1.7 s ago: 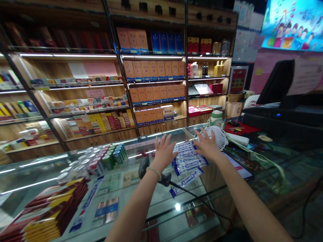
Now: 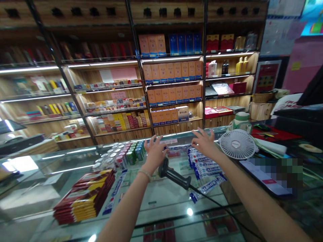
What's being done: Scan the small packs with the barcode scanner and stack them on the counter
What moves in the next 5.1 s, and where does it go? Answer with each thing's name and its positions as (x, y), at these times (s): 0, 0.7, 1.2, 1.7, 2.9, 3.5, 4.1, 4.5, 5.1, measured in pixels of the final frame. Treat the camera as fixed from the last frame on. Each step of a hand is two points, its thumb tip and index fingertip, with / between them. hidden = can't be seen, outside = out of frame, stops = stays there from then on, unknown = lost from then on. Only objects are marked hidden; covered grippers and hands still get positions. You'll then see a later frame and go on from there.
blue and white long snack pack: (179, 147) (169, 148) (169, 151) (168, 149) (169, 151) (170, 151) (167, 147) (161, 146) (161, 146)
left hand: (167, 150)/(167, 149) (157, 152)/(157, 152) (160, 155)/(160, 155) (163, 155)/(160, 148) (164, 155)/(163, 153) (166, 157)/(165, 151) (156, 153)/(156, 149) (151, 151)/(150, 148) (151, 152)/(150, 147)
right hand: (193, 143)/(193, 146) (180, 147)/(179, 145) (178, 152)/(177, 148) (178, 150)/(178, 147) (177, 150)/(177, 150) (177, 149)/(177, 152) (177, 150)/(177, 141) (164, 172)/(170, 160) (166, 179)/(171, 170)

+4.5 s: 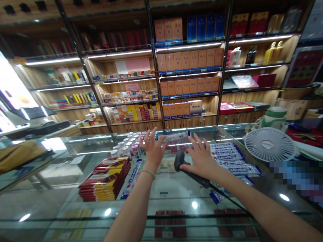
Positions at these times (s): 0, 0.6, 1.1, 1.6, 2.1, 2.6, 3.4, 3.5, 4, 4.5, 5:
blue and white long snack pack: (177, 137) (177, 137) (172, 136) (171, 136) (172, 135) (173, 135) (178, 138) (179, 137) (185, 143) stops
black corded barcode scanner: (189, 171) (187, 167) (204, 144) (203, 145) (204, 144) (190, 160) (192, 168) stops
left hand: (167, 142)/(166, 138) (166, 142)/(165, 138) (162, 142)/(161, 138) (162, 142)/(161, 138) (163, 142)/(162, 138) (163, 142)/(162, 138) (168, 143)/(167, 139) (170, 144)/(169, 139) (177, 146)/(177, 144) (179, 148)/(177, 144) (174, 143)/(173, 143)
right hand: (180, 164)/(187, 153) (181, 172)/(186, 163) (200, 138)/(195, 142) (192, 146)/(198, 149) (193, 146)/(195, 144) (186, 165)/(189, 156) (190, 149)/(191, 142) (193, 146)/(192, 139) (196, 146)/(195, 142) (198, 142)/(198, 143) (199, 140)/(200, 141)

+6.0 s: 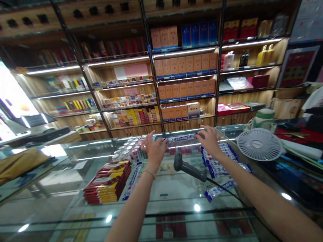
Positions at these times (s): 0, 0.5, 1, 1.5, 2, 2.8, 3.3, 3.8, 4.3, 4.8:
blue and white long snack pack: (181, 139) (166, 145) (144, 173) (137, 182) (134, 183) (132, 181) (134, 177) stops
left hand: (164, 140)/(164, 143) (151, 154)/(149, 157) (131, 191)/(131, 194) (129, 201)/(129, 204) (127, 201)/(126, 202) (127, 196)/(122, 185) (139, 186)/(132, 174) (173, 170)/(168, 157) (200, 162)/(195, 150) (213, 164)/(210, 153)
right hand: (197, 134)/(197, 136) (181, 135)/(181, 137) (154, 153)/(155, 153) (144, 162)/(145, 161) (142, 165)/(142, 164) (140, 165)/(138, 161) (145, 163)/(142, 154) (178, 153)/(175, 144) (210, 148)/(207, 140) (236, 157)/(233, 149)

